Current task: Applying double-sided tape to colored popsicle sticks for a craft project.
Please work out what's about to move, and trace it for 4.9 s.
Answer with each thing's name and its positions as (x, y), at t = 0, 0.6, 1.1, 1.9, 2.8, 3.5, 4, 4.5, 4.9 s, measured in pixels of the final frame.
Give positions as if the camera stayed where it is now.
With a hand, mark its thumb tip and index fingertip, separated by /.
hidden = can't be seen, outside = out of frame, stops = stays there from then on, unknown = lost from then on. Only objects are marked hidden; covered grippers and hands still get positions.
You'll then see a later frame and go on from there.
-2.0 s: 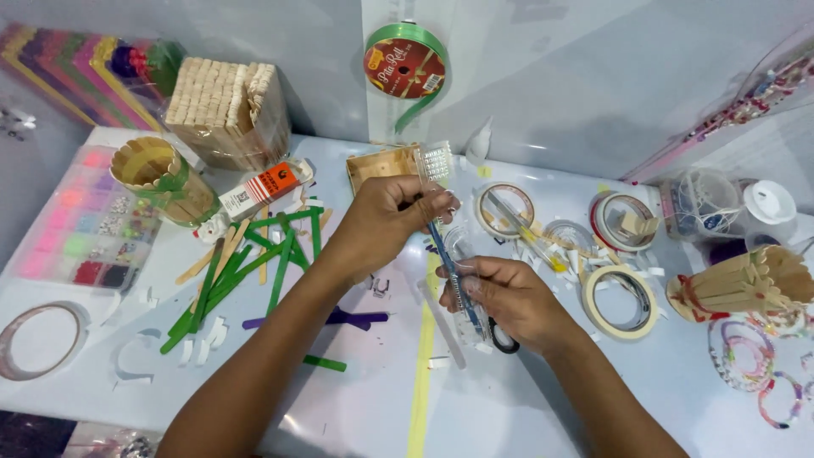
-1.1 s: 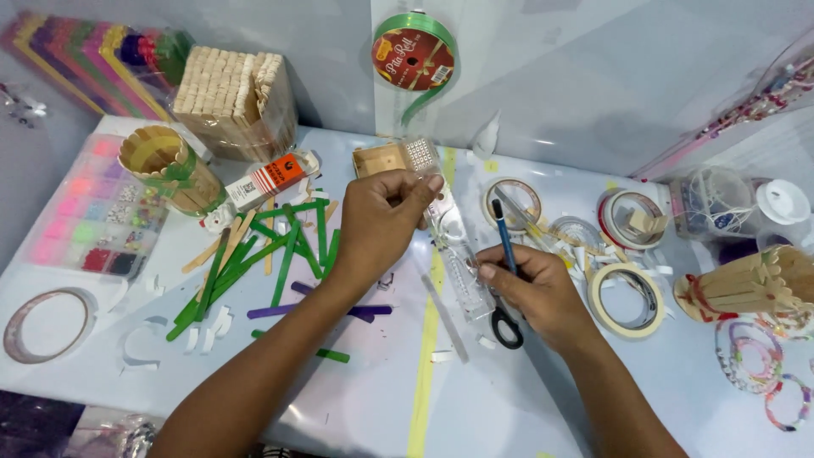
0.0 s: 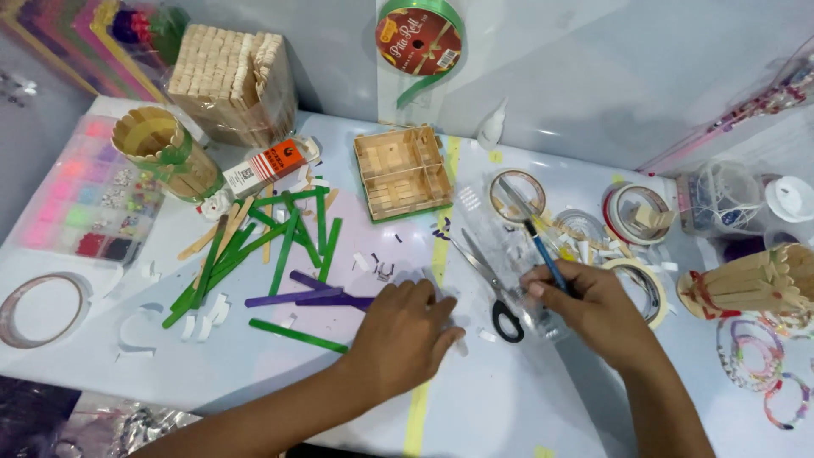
blue pencil: (547, 258) (521, 259) (551, 262) (527, 280) (514, 302) (496, 322) (493, 321) (485, 323) (484, 325)
clear plastic stencil ruler: (506, 261) (502, 263) (518, 261) (494, 291) (484, 320) (469, 325) (464, 320) stops
translucent gray strip: (454, 333) hidden hidden (462, 269) (469, 269) stops
black-handled scissors: (493, 288) (493, 288) (493, 288) (525, 264) (525, 278) stops
left hand: (459, 332)/(448, 308) (481, 345)/(461, 310) (475, 308)/(478, 296) (433, 289)/(434, 281) (419, 317)/(420, 302) (433, 279)/(436, 244) (433, 278)/(434, 246) (435, 277)/(442, 255) (447, 294)/(440, 268)
right hand: (533, 286)/(523, 280) (508, 277)/(499, 284) (532, 284)/(528, 288) (510, 314)/(506, 304) (500, 333)/(505, 329) (486, 353)/(491, 347) (480, 355)/(494, 343) (466, 365)/(496, 334) (467, 366)/(495, 338)

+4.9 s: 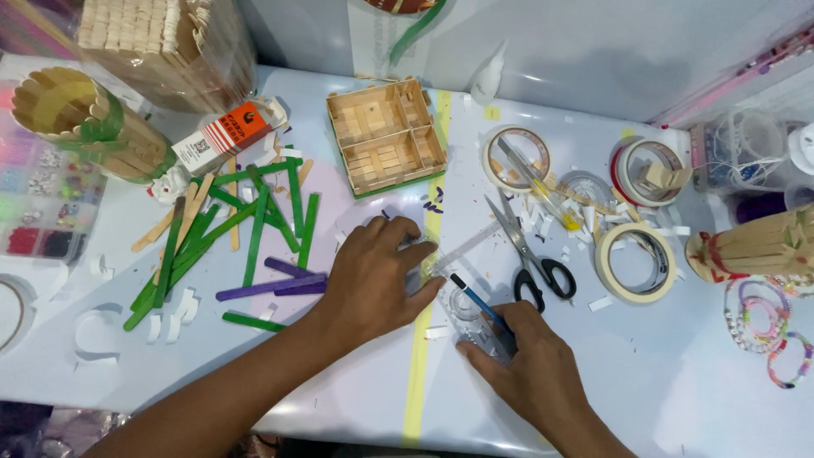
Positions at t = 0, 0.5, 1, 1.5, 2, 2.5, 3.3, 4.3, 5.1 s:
blue pencil: (482, 305) (559, 264) (518, 292) (469, 290) (493, 279) (508, 272) (470, 287) stops
clear plastic stencil ruler: (458, 309) (458, 310) (457, 312) (457, 304) (459, 294) (467, 287) (463, 303) stops
left hand: (442, 278)/(433, 249) (440, 281)/(430, 252) (440, 279)/(434, 255) (439, 280)/(431, 254) (430, 277)/(427, 275) (432, 257)/(427, 273) (433, 284)/(434, 237) (435, 285)/(428, 240) (440, 282)/(434, 254)
right hand: (465, 350)/(495, 318) (543, 263)/(512, 275) (473, 281)/(471, 271) (448, 328)/(483, 295) (463, 308)/(483, 314) (471, 321)/(483, 288) (453, 320)/(484, 289) (457, 322)/(488, 295) (457, 321)/(491, 303)

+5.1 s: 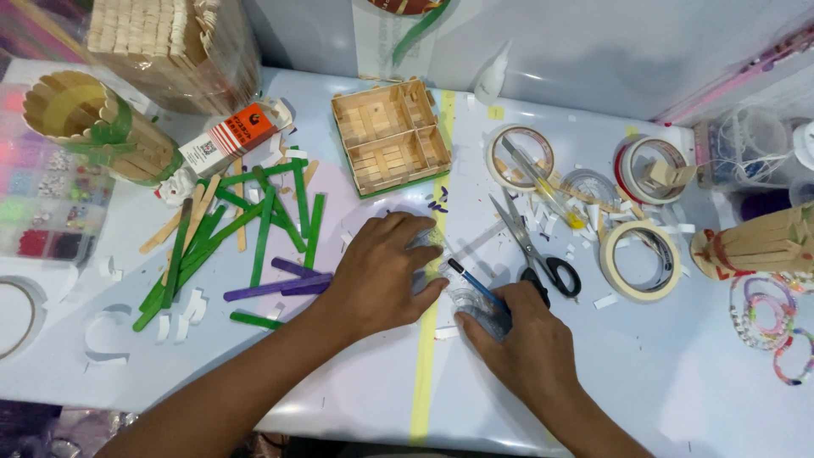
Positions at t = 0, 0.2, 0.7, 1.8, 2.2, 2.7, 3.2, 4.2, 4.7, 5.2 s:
blue pencil: (481, 289) (480, 287) (577, 244) (482, 293) (487, 298) (487, 301) (487, 299) (582, 252) (485, 303) (491, 302)
left hand: (445, 282)/(440, 254) (449, 279)/(437, 258) (445, 281)/(439, 253) (449, 280)/(436, 248) (425, 258)/(432, 201) (427, 257)/(433, 204) (445, 278)/(442, 246) (442, 279)/(438, 249) (428, 265)/(437, 248) (424, 261)/(437, 240)
right hand: (463, 320)/(496, 302) (464, 321)/(497, 302) (564, 229)/(514, 254) (466, 329)/(495, 296) (467, 322)/(492, 300) (470, 324)/(493, 298) (471, 325)/(494, 297) (563, 221)/(517, 243) (465, 324)/(493, 302) (468, 322)/(496, 297)

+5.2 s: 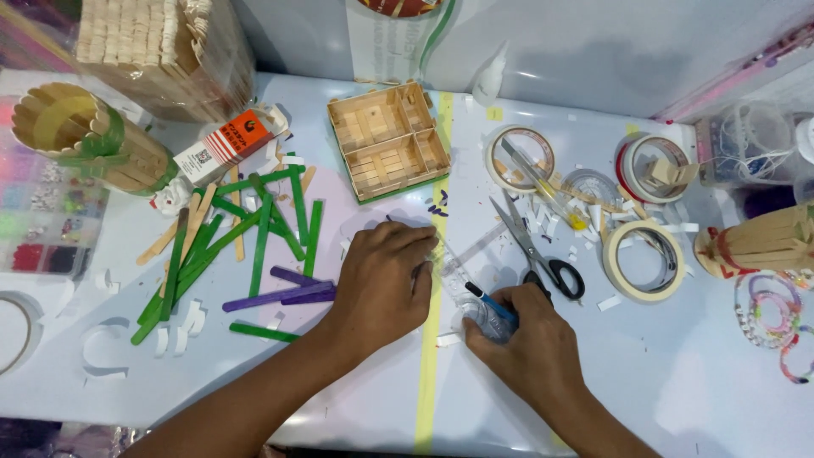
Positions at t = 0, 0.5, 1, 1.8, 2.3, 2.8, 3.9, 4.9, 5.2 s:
blue pencil: (493, 307) (495, 305) (494, 305) (574, 278) (529, 292) (524, 290) (470, 243) (481, 212) (461, 247)
left hand: (425, 267)/(437, 245) (431, 269)/(439, 246) (442, 276)/(442, 252) (450, 284)/(442, 257) stops
right hand: (471, 326)/(498, 301) (471, 325)/(498, 301) (473, 324)/(498, 301) (512, 254)/(495, 269) (475, 274)/(472, 275) (471, 272)/(467, 273) (451, 259)/(457, 264) (453, 243)/(455, 253) (445, 260)/(455, 264)

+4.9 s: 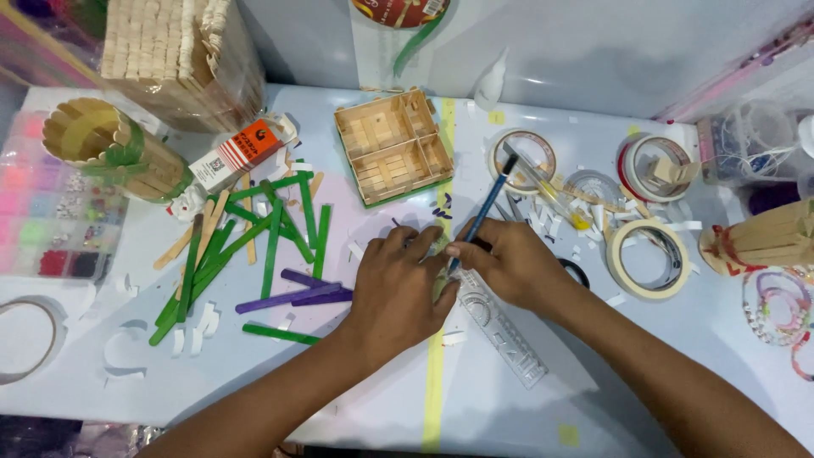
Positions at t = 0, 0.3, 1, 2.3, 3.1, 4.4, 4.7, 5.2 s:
blue pencil: (482, 214) (463, 249) (510, 228) (512, 306) (542, 290) (549, 285) (548, 286) (541, 282)
clear plastic stencil ruler: (480, 309) (480, 308) (480, 309) (488, 297) (513, 265) (519, 263) (517, 264) (502, 263)
left hand: (452, 283)/(446, 257) (454, 281)/(444, 257) (454, 284)/(446, 258) (439, 263)/(443, 234) (449, 270)/(458, 226) (441, 254)/(453, 209) (441, 263)/(447, 213) (434, 276)/(421, 218)
right hand: (455, 244)/(457, 255) (448, 261)/(458, 265) (468, 257)/(469, 272) (483, 311)/(504, 275) (502, 283)/(528, 246) (508, 279)/(535, 244) (508, 281)/(534, 244) (499, 282)/(520, 241)

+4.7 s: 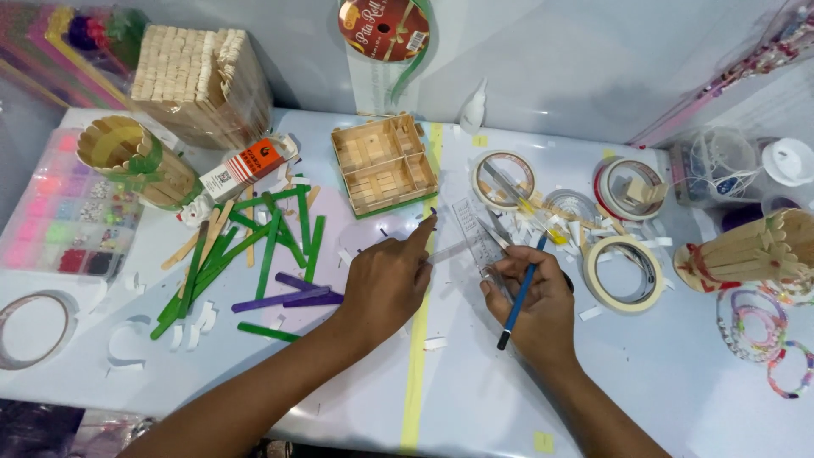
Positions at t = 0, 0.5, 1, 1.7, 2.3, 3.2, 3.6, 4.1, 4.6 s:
blue pencil: (521, 291) (514, 288) (516, 276) (493, 299) (458, 316) (454, 315) (453, 318) stops
clear plastic stencil ruler: (493, 271) (479, 269) (483, 254) (470, 293) (433, 298) stops
translucent gray strip: (455, 249) (447, 263) (431, 268) (408, 264) (422, 255) stops
left hand: (422, 267)/(428, 221) (414, 278)/(404, 227) (387, 283)/(383, 239) (388, 294)/(389, 251) (382, 262)/(388, 239) (388, 267)/(390, 245) (389, 266)/(391, 248) (392, 279)/(401, 268) (409, 286)/(403, 275)
right hand: (484, 286)/(509, 253) (475, 286)/(496, 250) (477, 276)/(502, 238) (465, 303)/(482, 268) (431, 324)/(448, 286) (427, 317)/(443, 285) (428, 317)/(442, 287) (428, 313)/(434, 292) (425, 318)/(433, 292)

